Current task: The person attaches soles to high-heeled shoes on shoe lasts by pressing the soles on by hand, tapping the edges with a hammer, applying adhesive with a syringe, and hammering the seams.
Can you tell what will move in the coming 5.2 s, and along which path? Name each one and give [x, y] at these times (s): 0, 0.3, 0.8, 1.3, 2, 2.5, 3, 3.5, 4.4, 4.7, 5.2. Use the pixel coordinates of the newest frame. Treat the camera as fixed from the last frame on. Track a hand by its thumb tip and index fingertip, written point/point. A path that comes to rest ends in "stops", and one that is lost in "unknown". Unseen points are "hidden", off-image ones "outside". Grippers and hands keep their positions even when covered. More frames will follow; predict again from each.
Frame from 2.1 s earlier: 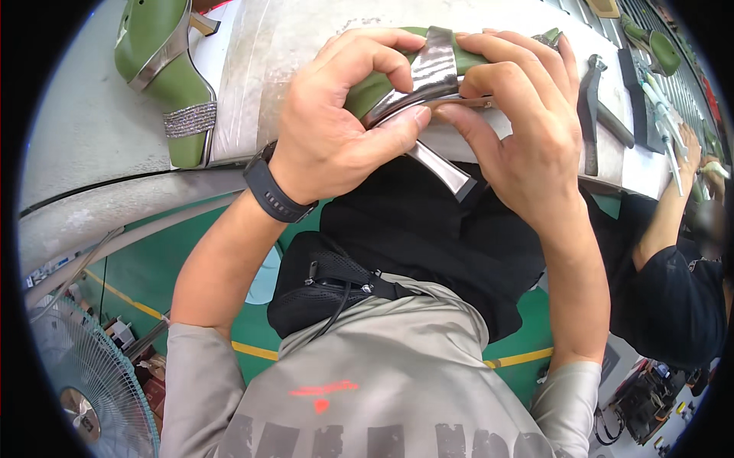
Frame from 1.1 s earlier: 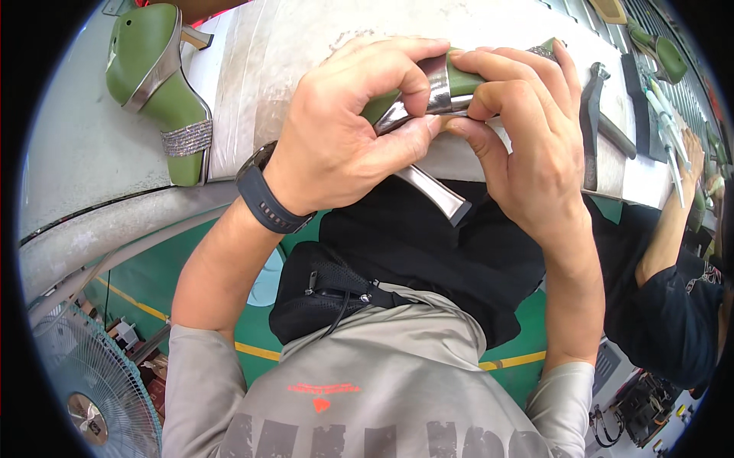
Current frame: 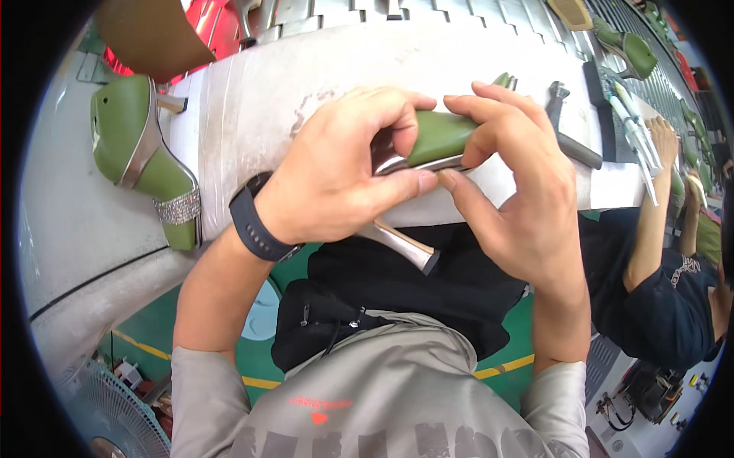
high-heeled shoe on green last: [424, 143] [434, 141] [440, 141] [440, 147] [439, 150] [430, 156] [426, 158] [423, 158] [450, 152] [446, 101] [483, 128]
cobbler's hammer: [562, 128] [550, 141] [586, 181] [581, 177] [587, 194] [529, 263] [471, 277] [454, 283] [585, 151] [567, 114] [649, 357]
left hand: [421, 179]/[394, 147] [441, 158]/[461, 95] [464, 157]/[465, 88] [457, 174]/[473, 88] [464, 127]/[471, 91] [469, 123]/[472, 94] [453, 108]/[453, 91] [425, 126]/[429, 110] [462, 185]/[473, 88] [469, 134]/[454, 15] [585, 219]/[620, 57]
right hand: [474, 167]/[481, 156] [566, 138]/[558, 101] [561, 164]/[560, 135] [549, 155]/[537, 131] [540, 181]/[536, 146] [476, 228]/[499, 188] [425, 244]/[445, 197] [413, 259]/[431, 215] [553, 111]/[544, 101] [550, 78]/[539, 77] [608, 392]/[670, 315]

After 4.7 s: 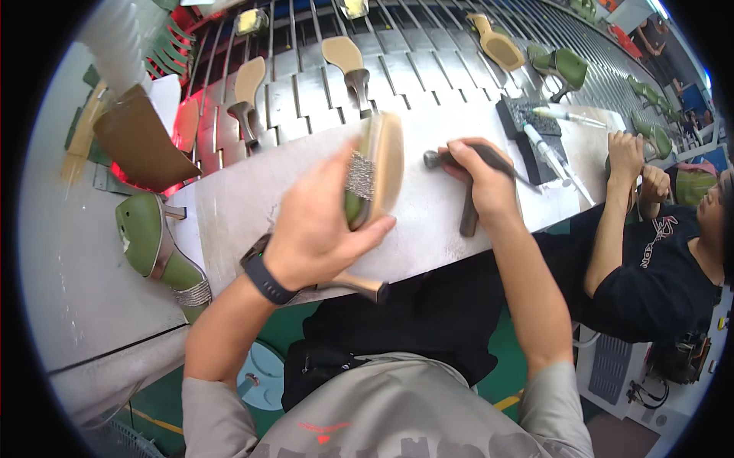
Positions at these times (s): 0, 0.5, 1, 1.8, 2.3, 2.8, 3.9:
high-heeled shoe on green last: [361, 200] [361, 225] [344, 279] [327, 234] [328, 233] [333, 240] [331, 240]
cobbler's hammer: [482, 163] [528, 337] [562, 300] [423, 375] [446, 308] [440, 205] [384, 164]
left hand: [384, 217]/[355, 134] [453, 259]/[426, 153] [424, 303]/[440, 262] [381, 285]/[351, 261] [362, 285]/[358, 271] [370, 292]/[365, 283] [374, 295]/[368, 286]
right hand: [455, 141]/[449, 142] [459, 366]/[477, 309] [498, 373]/[503, 286] [383, 369]/[390, 345] [397, 315]/[404, 281] [378, 218]/[391, 216] [331, 142]/[337, 161]

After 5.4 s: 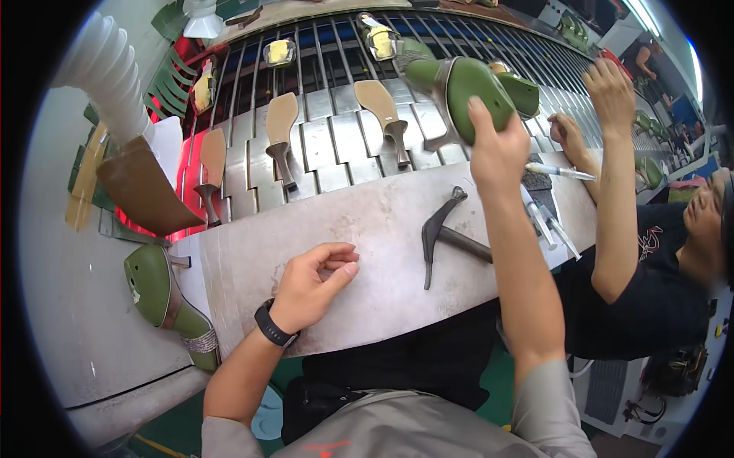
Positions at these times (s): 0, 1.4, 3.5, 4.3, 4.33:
high-heeled shoe on green last: [459, 92] [481, 109] stops
tan sole with silver heel: [280, 132] [420, 210] [379, 201] [413, 350] [424, 348]
green last with silver strapped upper: [279, 52] [279, 52] [339, 394] outside outside
left hand: [352, 263]/[352, 243] [290, 77]/[292, 85] [164, 242]/[181, 206] [221, 268]/[234, 202] [252, 265]/[264, 197]
right hand: [477, 95]/[478, 93] [410, 259]/[418, 235] [378, 234]/[396, 248] [414, 361]/[403, 351] [424, 359]/[413, 347]

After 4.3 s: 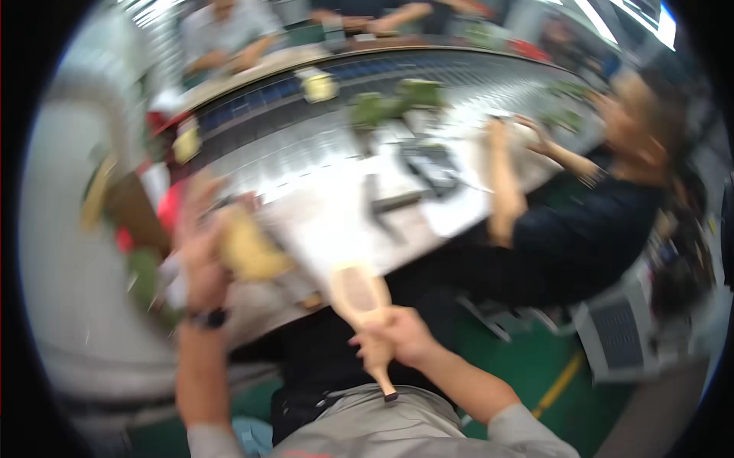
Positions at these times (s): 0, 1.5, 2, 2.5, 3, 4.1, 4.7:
tan sole with silver heel: [367, 315] [288, 289] [309, 270] [312, 240] [314, 260] [299, 293] [299, 290]
green last with silver strapped upper: [252, 250] [247, 267] [263, 271] [287, 263] [281, 263] [281, 257] [286, 258]
left hand: [204, 217]/[211, 183] [273, 293]/[283, 225] [223, 208]/[285, 192] [253, 198]/[289, 165] [270, 237]/[285, 192] [263, 300]/[263, 286] [281, 287]/[270, 275]
right hand: [367, 322]/[358, 318] [304, 303]/[294, 314] [308, 262]/[302, 276] [328, 225]/[310, 242] [328, 251]/[318, 268] [313, 291]/[320, 280] [317, 278]/[326, 269]

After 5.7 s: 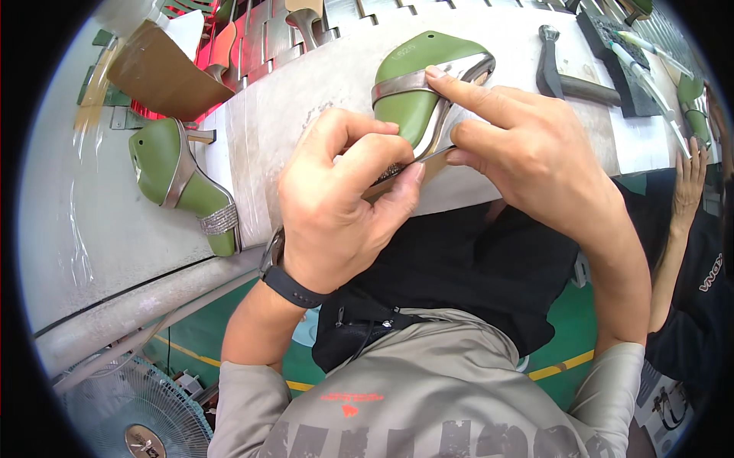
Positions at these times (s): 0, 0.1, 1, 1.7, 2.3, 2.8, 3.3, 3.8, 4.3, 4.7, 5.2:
tan sole with silver heel: [436, 163] [439, 157] [381, 211] [337, 200] [407, 134] [428, 144] [413, 158] [437, 160] [437, 152] [440, 148] [428, 162]
green last with silver strapped upper: [413, 103] [413, 100] [353, 187] [311, 187] [384, 144] [392, 154] [372, 176] [402, 170] [403, 163] [402, 166] [393, 146]
left hand: [405, 165]/[403, 149] [412, 161]/[404, 146] [368, 120]/[387, 98] [242, 123]/[369, 111] [351, 2]/[406, 33] [358, 9]/[409, 39] [313, 22]/[368, 24] [339, 10]/[398, 21] [339, 7]/[418, 31] [332, 6]/[418, 31] [347, 26]/[397, 32]
right hand: [462, 152]/[488, 140] [463, 154]/[489, 140] [414, 219]/[371, 170] [377, 198]/[336, 161] [378, 63]/[398, 51] [427, 121]/[447, 110] [410, 142]/[449, 142] [416, 134]/[459, 138] [403, 122]/[419, 102] [411, 96]/[426, 105] [387, 115]/[399, 82]

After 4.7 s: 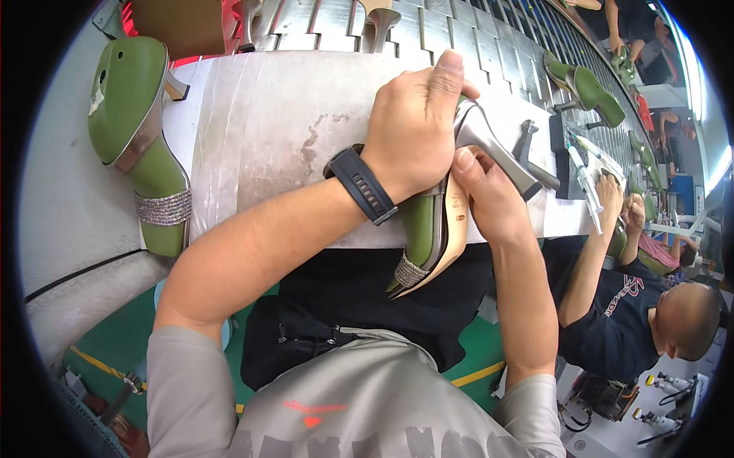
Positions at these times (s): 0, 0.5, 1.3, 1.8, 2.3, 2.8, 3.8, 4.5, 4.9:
cobbler's hammer: [526, 158] [526, 158] [526, 158] [526, 158] [526, 158] [526, 158] [526, 158] [516, 175] [548, 191]
tan sole with silver heel: [456, 200] [422, 204] [460, 202] [456, 206] [390, 225] [395, 222] [420, 206] [448, 202] [462, 197]
green last with silver strapped upper: [422, 206] [401, 181] [432, 195] [423, 194] [385, 187] [397, 188] [411, 176] [439, 173] [447, 177]
left hand: [454, 50]/[471, 99] [416, 58]/[434, 79] [488, 101]/[477, 107] [485, 127]/[465, 96] [367, 274]/[342, 212] [390, 225]/[383, 200] [397, 202]/[384, 156] [445, 201]/[479, 105] [435, 211]/[483, 114]
right hand: [446, 149]/[438, 156] [423, 158]/[421, 125] [478, 215]/[460, 177] [448, 153]/[443, 141] [426, 209]/[439, 160] [406, 227]/[426, 207] [443, 201]/[427, 154] [525, 178]/[526, 147] [532, 187]/[523, 167]

